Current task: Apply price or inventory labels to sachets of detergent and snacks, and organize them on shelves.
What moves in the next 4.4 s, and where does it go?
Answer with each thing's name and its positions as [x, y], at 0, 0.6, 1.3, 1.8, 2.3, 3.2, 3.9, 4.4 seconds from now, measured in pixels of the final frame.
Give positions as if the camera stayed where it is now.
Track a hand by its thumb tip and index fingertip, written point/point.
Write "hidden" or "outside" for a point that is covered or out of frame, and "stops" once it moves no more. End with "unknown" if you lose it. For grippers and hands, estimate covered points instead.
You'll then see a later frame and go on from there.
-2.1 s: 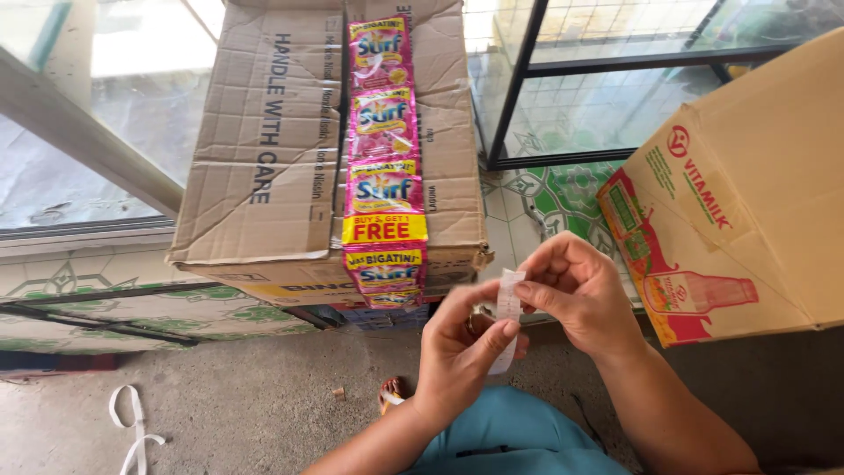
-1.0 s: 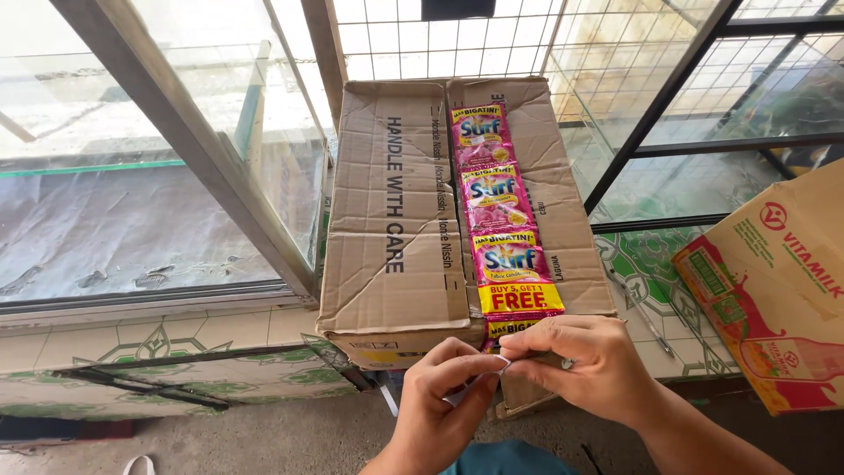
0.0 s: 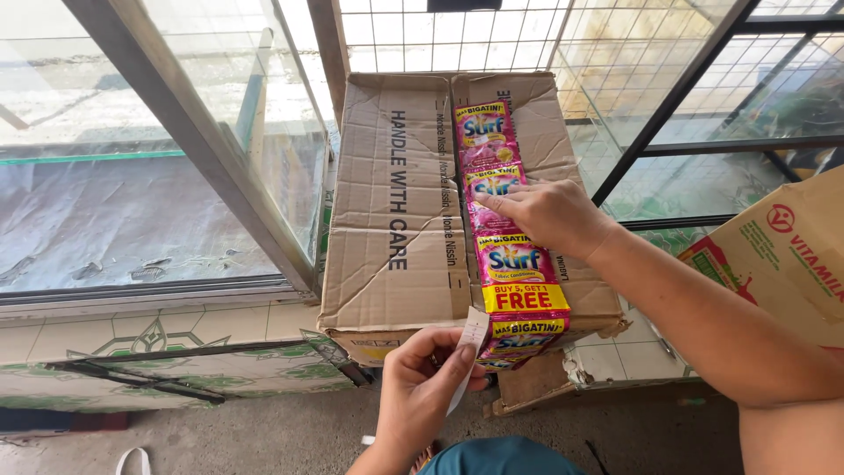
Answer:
pink Surf sachet strip: [508, 240] [508, 240] [508, 240] [508, 240] [508, 240] [508, 240] [508, 267] [515, 212]
white price label strip: [470, 343] [505, 324] [528, 369] [477, 364] [496, 361] [544, 398] [519, 343] [536, 314]
left hand: [469, 348]/[476, 335] [501, 338]/[501, 324] [512, 381]/[524, 367] [472, 370]/[475, 359] [489, 363]/[492, 360] [537, 425]/[538, 413] [511, 367]/[511, 354] [513, 330]/[518, 315]
right hand: [510, 214]/[478, 191] [517, 339]/[519, 319] [549, 356]/[535, 328] [534, 286]/[501, 260] [522, 379]/[523, 372] [577, 400]/[570, 388] [589, 350]/[591, 342] [552, 154]/[554, 145]

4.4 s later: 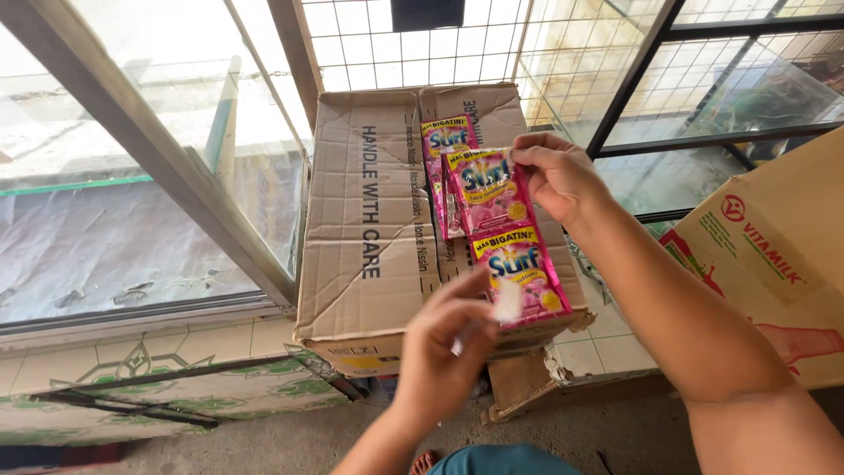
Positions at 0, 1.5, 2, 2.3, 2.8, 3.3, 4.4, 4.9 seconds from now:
pink Surf sachet strip: [491, 211] [476, 205] [476, 205] [476, 205] [476, 205] [462, 216] outside outside
white price label strip: [506, 302] [500, 304] [510, 306] [458, 307] [436, 311] [420, 357] outside outside
left hand: [486, 319]/[490, 305] [500, 306]/[505, 294] [499, 332]/[505, 318] [450, 331]/[456, 316] [429, 330]/[438, 318] [429, 377]/[424, 371] outside outside
right hand: [520, 153]/[521, 145] [518, 299]/[517, 286] [531, 295]/[526, 281] [508, 256]/[493, 244] [521, 274]/[503, 243] [432, 149]/[439, 111] outside unknown

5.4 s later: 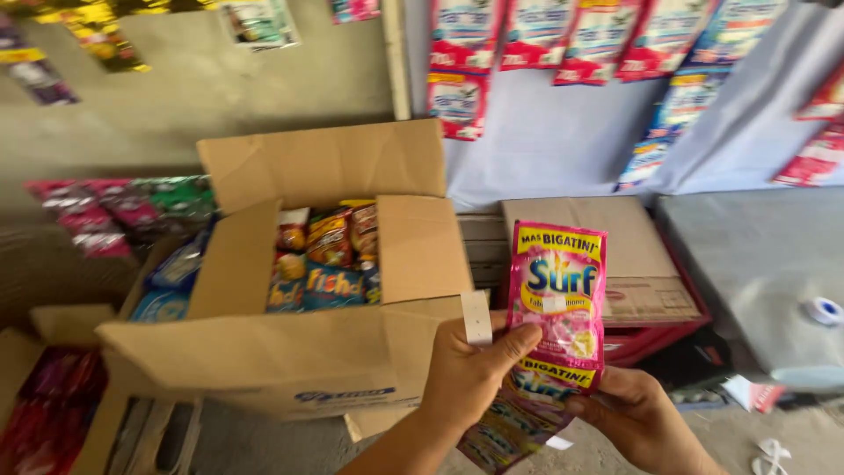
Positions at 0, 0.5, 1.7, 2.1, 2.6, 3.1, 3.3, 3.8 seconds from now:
pink Surf sachet strip: [551, 336] [364, 352] [365, 307] [497, 346] [491, 333] [177, 333] [131, 316] outside
white price label strip: [476, 319] [283, 357] [295, 369] [403, 368] [380, 371] [87, 414] [31, 416] outside
left hand: [532, 333]/[541, 325] [309, 400]/[333, 360] [332, 387]/[346, 370] [439, 398]/[449, 380] [424, 403]/[435, 386] [131, 422]/[147, 405] [84, 414]/[96, 401] outside
right hand: [570, 408]/[554, 378] [425, 309]/[415, 288] [369, 313]/[385, 237] [535, 327]/[557, 268] [551, 320]/[551, 251] [243, 304]/[245, 244] [220, 284]/[202, 229] [131, 212]/[80, 159]

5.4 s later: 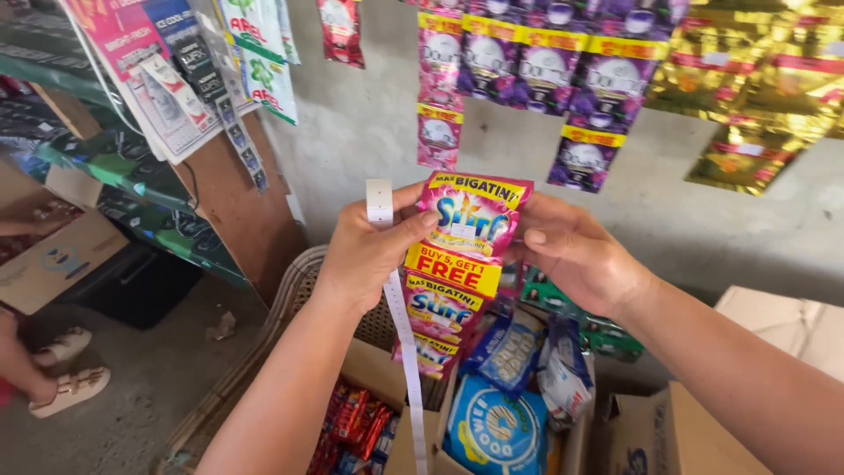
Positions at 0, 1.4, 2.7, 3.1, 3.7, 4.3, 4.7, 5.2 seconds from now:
pink Surf sachet strip: [455, 270] hidden hidden hidden outside outside outside outside
white price label strip: [396, 297] hidden hidden hidden [269, 129] [274, 202] [276, 24] [290, 49]

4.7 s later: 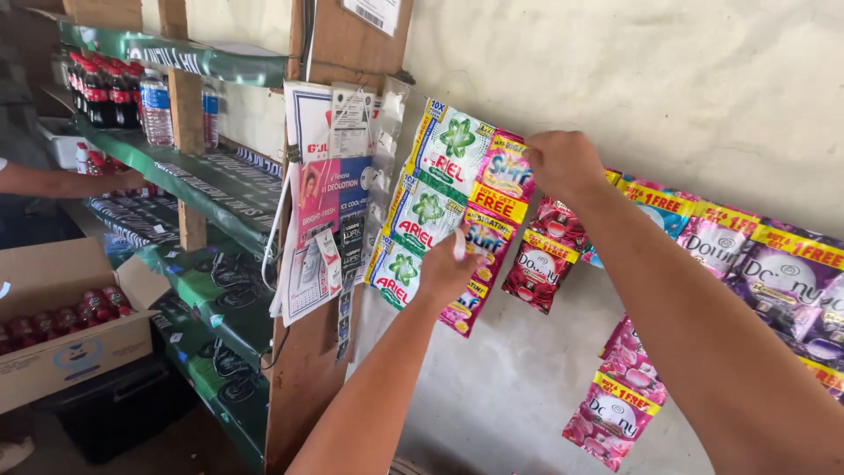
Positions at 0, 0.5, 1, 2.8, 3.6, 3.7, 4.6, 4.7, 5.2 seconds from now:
pink Surf sachet strip: [491, 224] [496, 225] [501, 328] hidden hidden hidden hidden hidden hidden
white price label strip: [459, 245] [468, 271] outside outside outside outside hidden hidden hidden
left hand: [480, 256]/[465, 226] [492, 284]/[481, 272] outside/[479, 456] outside outside unknown
right hand: [531, 154]/[528, 140] [516, 206]/[518, 169] outside outside outside unknown

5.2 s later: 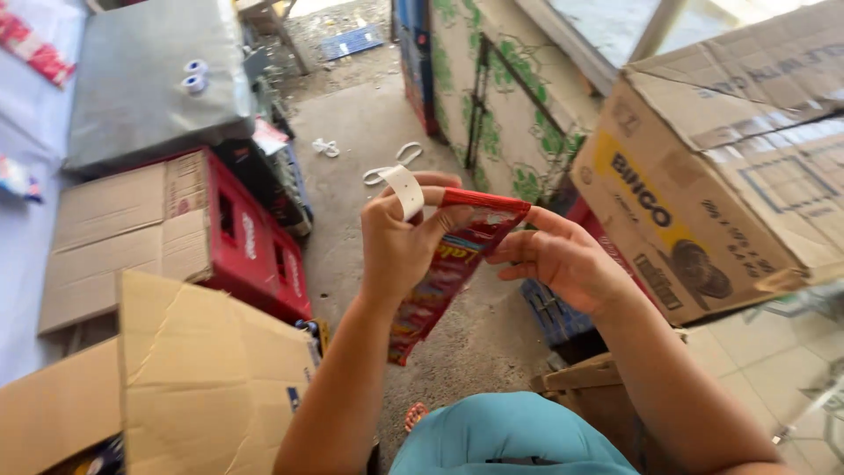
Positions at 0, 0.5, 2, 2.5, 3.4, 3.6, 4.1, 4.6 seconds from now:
white price label strip: [405, 193] [478, 87] [525, 192] [574, 165] [704, 340] [692, 348] [703, 333] [706, 330]
red Lala snack strip: [446, 270] [539, 166] [686, 158] [702, 90] stops
silver-white pen: hidden [770, 344] [770, 344] [770, 344] [770, 344] [770, 344] [781, 330] [823, 317]
left hand: [467, 210]/[460, 196] [536, 105]/[540, 84] [542, 213]/[569, 172] [592, 111]/[642, 148] [646, 355]/[688, 318] [641, 352]/[688, 364] [663, 363]/[685, 361] [668, 362]/[697, 352]
right hand: [537, 234]/[503, 212] [522, 223]/[520, 193] [745, 92]/[791, 75] [619, 189]/[620, 201] [772, 324]/[788, 317] [741, 321]/[751, 310] [734, 364]/[769, 386] [744, 344]/[748, 335]

